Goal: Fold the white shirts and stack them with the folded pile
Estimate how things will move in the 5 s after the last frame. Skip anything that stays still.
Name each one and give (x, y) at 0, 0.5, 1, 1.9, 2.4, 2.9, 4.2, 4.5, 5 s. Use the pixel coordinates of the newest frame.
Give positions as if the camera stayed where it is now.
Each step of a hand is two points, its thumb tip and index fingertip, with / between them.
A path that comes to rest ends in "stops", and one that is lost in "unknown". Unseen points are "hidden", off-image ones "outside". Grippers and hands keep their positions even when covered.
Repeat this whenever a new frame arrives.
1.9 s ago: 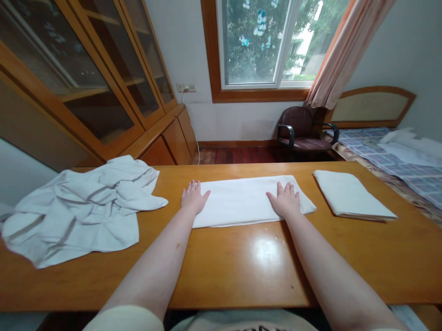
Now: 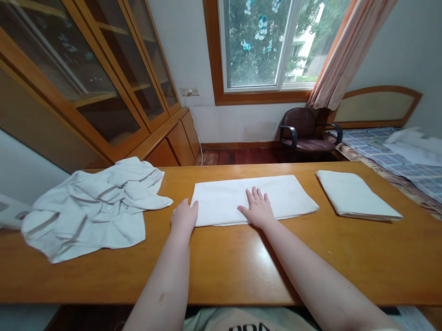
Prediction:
white folded shirt: (249, 200) (248, 200) (248, 199) (257, 194) (254, 200) (255, 205) stops
left hand: (196, 200)/(190, 198) (194, 201)/(191, 201) (202, 197)/(201, 197) (271, 228)/(271, 212) (212, 199)/(206, 182) (229, 210)/(228, 208) (231, 199)/(231, 197) (248, 218)/(249, 203) (251, 228)/(250, 203)
right hand: (239, 206)/(248, 190) (253, 194)/(252, 187) unknown

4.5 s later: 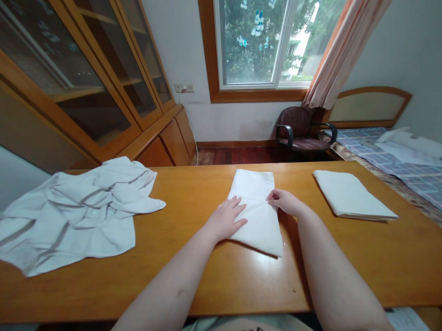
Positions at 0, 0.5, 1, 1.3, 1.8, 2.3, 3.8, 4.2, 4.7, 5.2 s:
left hand: (246, 222)/(246, 205) (248, 231)/(247, 205) (247, 223)/(241, 200) (260, 239)/(259, 234) (281, 286)/(282, 244) (242, 221)/(241, 204) (224, 234)/(223, 221) (226, 227)/(223, 207) (225, 211)/(226, 198) (237, 228)/(242, 209)
right hand: (269, 203)/(269, 201) (268, 199)/(265, 197) (251, 206)/(247, 196) (252, 205)/(247, 195) (252, 204)/(247, 195) (257, 201)/(249, 194) (257, 201)/(250, 196) (255, 201)/(250, 196) (255, 202)/(249, 196) (250, 206)/(244, 200)

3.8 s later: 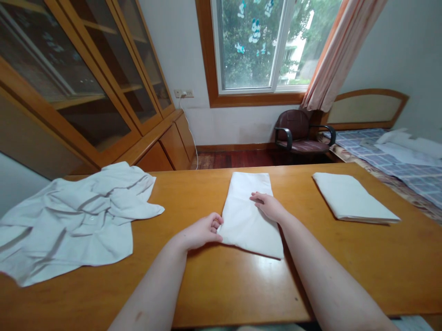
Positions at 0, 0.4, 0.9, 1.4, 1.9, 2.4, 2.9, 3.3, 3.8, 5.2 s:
white folded shirt: (251, 212) (250, 213) (249, 212) (247, 217) (247, 216) (247, 216) (237, 201) (231, 196) (237, 198) (232, 197)
left hand: (223, 240)/(222, 226) (225, 232)/(222, 211) (224, 216)/(225, 202) (237, 233)/(241, 214) (222, 217)/(231, 214) (220, 228)/(230, 213) (217, 205)/(221, 205) (210, 199)/(213, 200) (219, 212)/(221, 202) (211, 204)/(208, 199)
right hand: (257, 205)/(249, 200) (255, 205)/(249, 199) (254, 206)/(249, 200) (249, 210)/(243, 204) (259, 201)/(258, 197) (259, 200)/(256, 198) (264, 192)/(253, 197) (256, 222)/(247, 199) (256, 201)/(252, 198) (254, 198)/(258, 185)

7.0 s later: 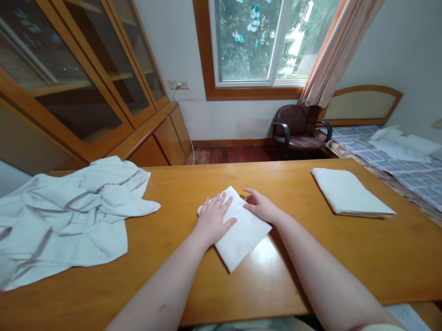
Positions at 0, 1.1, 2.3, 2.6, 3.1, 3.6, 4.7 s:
white folded shirt: (235, 226) (234, 227) (233, 225) (233, 223) (233, 220) (233, 221) (230, 217)
left hand: (235, 219)/(232, 199) (235, 215)/(231, 196) (231, 185)/(230, 187) (227, 184)/(228, 183) (250, 228)/(239, 204) (254, 235)/(239, 203) (231, 207)/(220, 189)
right hand: (245, 205)/(242, 193) (244, 214)/(240, 203) (247, 203)/(253, 210) (250, 202)/(255, 206) (251, 203)/(254, 206) (247, 200)/(246, 200) (231, 222)/(235, 199)

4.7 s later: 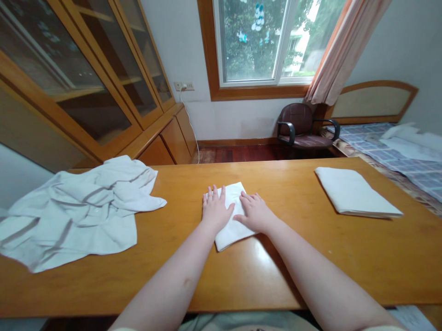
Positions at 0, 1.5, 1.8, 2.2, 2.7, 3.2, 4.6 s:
white folded shirt: (233, 214) (241, 209) (240, 209) (239, 213) (238, 216) (239, 217) (242, 225)
left hand: (233, 204)/(223, 187) (239, 206)/(233, 192) (219, 190)/(216, 184) (219, 190)/(219, 187) (218, 189)/(229, 192) (219, 188)/(219, 187) (224, 191)/(231, 195)
right hand: (233, 219)/(238, 197) (250, 193)/(246, 184) (256, 186)/(252, 181) (252, 190)/(251, 184) (249, 193)/(248, 185) (249, 194)/(241, 197) unknown

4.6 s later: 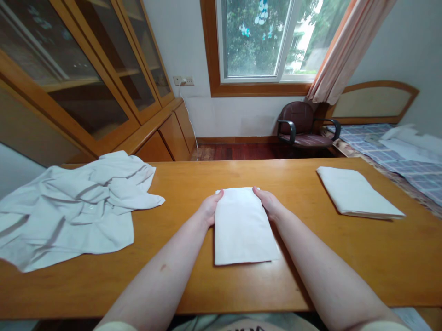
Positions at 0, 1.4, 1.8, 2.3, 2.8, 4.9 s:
white folded shirt: (242, 224) (233, 193) (233, 190) (242, 187) (358, 164) hidden
left hand: (225, 190)/(232, 194) (218, 188)/(224, 187) (224, 195)/(225, 183) (218, 187)/(223, 181) (217, 188)/(221, 181) (218, 190)/(224, 186)

